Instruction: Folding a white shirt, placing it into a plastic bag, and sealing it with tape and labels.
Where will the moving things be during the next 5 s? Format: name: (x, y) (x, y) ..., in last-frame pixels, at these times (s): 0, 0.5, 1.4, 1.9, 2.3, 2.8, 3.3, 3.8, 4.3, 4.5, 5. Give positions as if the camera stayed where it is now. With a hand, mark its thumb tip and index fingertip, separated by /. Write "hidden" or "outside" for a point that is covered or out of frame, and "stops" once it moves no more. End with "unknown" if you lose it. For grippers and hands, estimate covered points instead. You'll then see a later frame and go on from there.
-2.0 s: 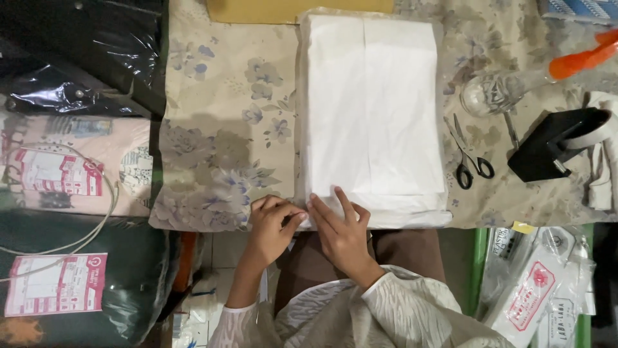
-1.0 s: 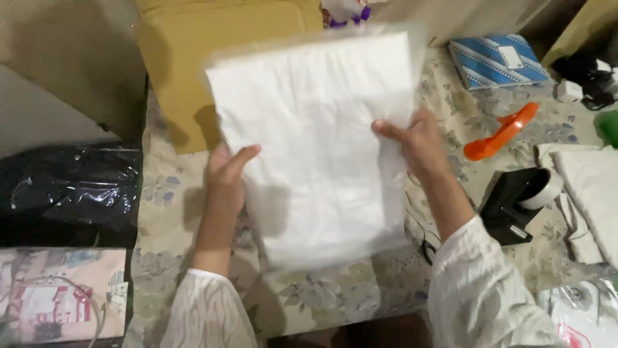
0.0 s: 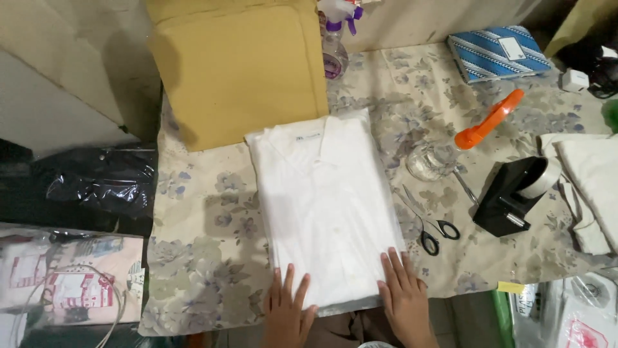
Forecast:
small yellow label: (511, 287) (511, 287) (532, 293) (453, 267) (410, 252) (389, 257) (383, 259) (382, 270) (390, 261) (392, 265) (401, 274)
clear tape piece with red mark: hidden hidden hidden hidden hidden hidden hidden hidden (461, 235) (434, 275) (402, 258)
left hand: (317, 301)/(309, 272) (300, 316)/(291, 285) (473, 323)/(490, 299) (439, 267)/(433, 271) (403, 253)/(395, 255) (379, 258)/(373, 259) (374, 259)/(367, 261) (370, 260)/(368, 259) (372, 259)/(375, 261) (373, 262)/(376, 264) (380, 271)/(386, 270)
right hand: (380, 281)/(383, 253) (429, 299)/(429, 283) (535, 293)/(538, 304) (481, 270)/(482, 271) (532, 212)/(524, 217) (523, 213)/(519, 218) (515, 227)/(510, 236) (493, 229)/(495, 228) (467, 236)/(473, 234) (435, 278)/(451, 273) (401, 288)/(423, 284)

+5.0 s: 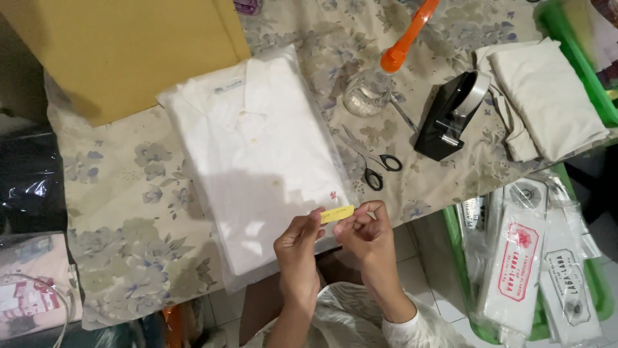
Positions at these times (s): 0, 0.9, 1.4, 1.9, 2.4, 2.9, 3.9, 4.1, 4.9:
small yellow label: (336, 214) (311, 249) (310, 251) (310, 252) (316, 255) (318, 269) (312, 260) (315, 265) (317, 270)
clear tape piece with red mark: (334, 198) (303, 234) (305, 238) (304, 238) (312, 241) (310, 257) (308, 248) (310, 253) (314, 258)
left hand: (316, 215)/(324, 213) (290, 251)/(301, 252) (294, 254)/(299, 247) (294, 254)/(301, 248) (297, 256)/(303, 250) (297, 271)/(305, 267) (293, 264)/(307, 261) (309, 267)/(312, 269) (308, 270)/(309, 276)
right hand: (336, 227)/(358, 220) (313, 278)/(332, 256) (307, 268)/(328, 249) (307, 266)/(330, 246) (311, 259)/(329, 242) (314, 271)/(324, 276) (308, 260)/(319, 271) (312, 264)/(325, 276) (365, 243)/(357, 239)

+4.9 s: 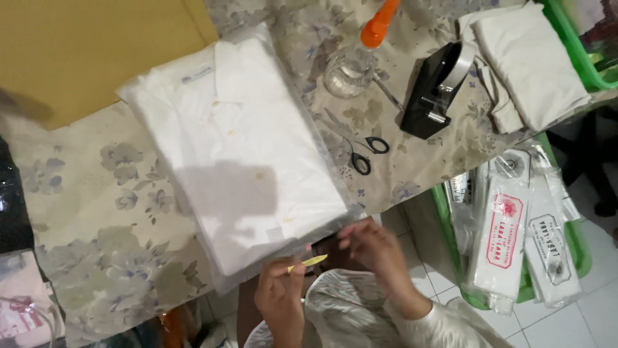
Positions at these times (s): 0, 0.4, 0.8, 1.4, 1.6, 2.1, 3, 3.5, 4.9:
small yellow label: (309, 262) (323, 248) (331, 250) (344, 258) (345, 259) (347, 259) (335, 277) (329, 238) (330, 230)
black-handled scissors: (355, 145) (357, 159) (401, 247) (390, 269) (387, 271) (380, 268) (409, 231) (406, 165) (405, 165)
clear tape piece with red mark: (304, 250) (323, 234) (332, 233) (345, 240) (349, 242) hidden hidden hidden hidden
left hand: (299, 264)/(301, 269) (315, 242)/(312, 246) (324, 243)/(318, 248) (341, 248)/(337, 257) (341, 248)/(337, 256) (343, 248)/(342, 254) (333, 259)/(326, 262) (318, 233)/(311, 244) (319, 236)/(320, 241)
right hand: (356, 229)/(348, 225) (363, 171)/(374, 146) (425, 272)/(383, 255) (412, 301)/(385, 279) (404, 303)/(381, 277) (394, 293)/(382, 279) (414, 255)/(403, 245) (420, 172)/(424, 150) (427, 127)/(423, 131)

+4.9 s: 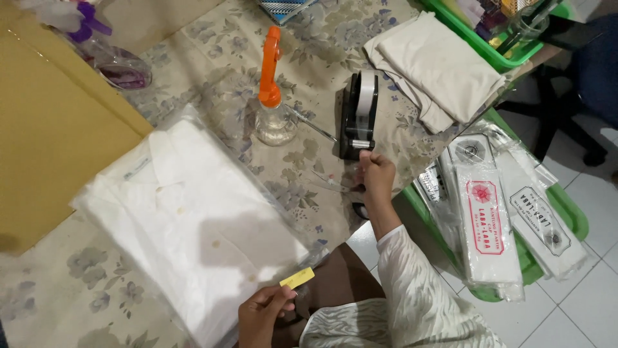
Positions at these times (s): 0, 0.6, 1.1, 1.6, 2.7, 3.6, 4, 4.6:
small yellow label: (297, 278) (289, 279) (286, 287) (286, 300) (273, 304) (277, 292) (279, 287) hidden
clear tape piece: (364, 155) (289, 271) (283, 276) (284, 296) (271, 299) hidden hidden hidden
left hand: (287, 288)/(291, 291) (279, 287)/(286, 289) (278, 298)/(282, 293) (280, 315)/(288, 315) (258, 318)/(263, 315) (238, 320)/(247, 302) (237, 318)/(243, 302) (214, 336)/(230, 326)
right hand: (363, 153)/(361, 157) (297, 267)/(298, 271) (290, 272)/(290, 275) (277, 297)/(281, 282) (272, 306)/(289, 292) (270, 295)/(284, 294) (266, 293)/(273, 294) (288, 283)/(287, 287)

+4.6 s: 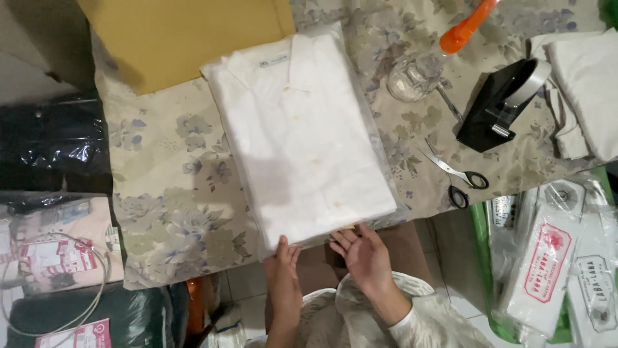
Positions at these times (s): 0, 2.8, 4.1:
white shirt in clear plastic bag: (302, 140) outside outside
right hand: (361, 226)/(358, 229) outside outside

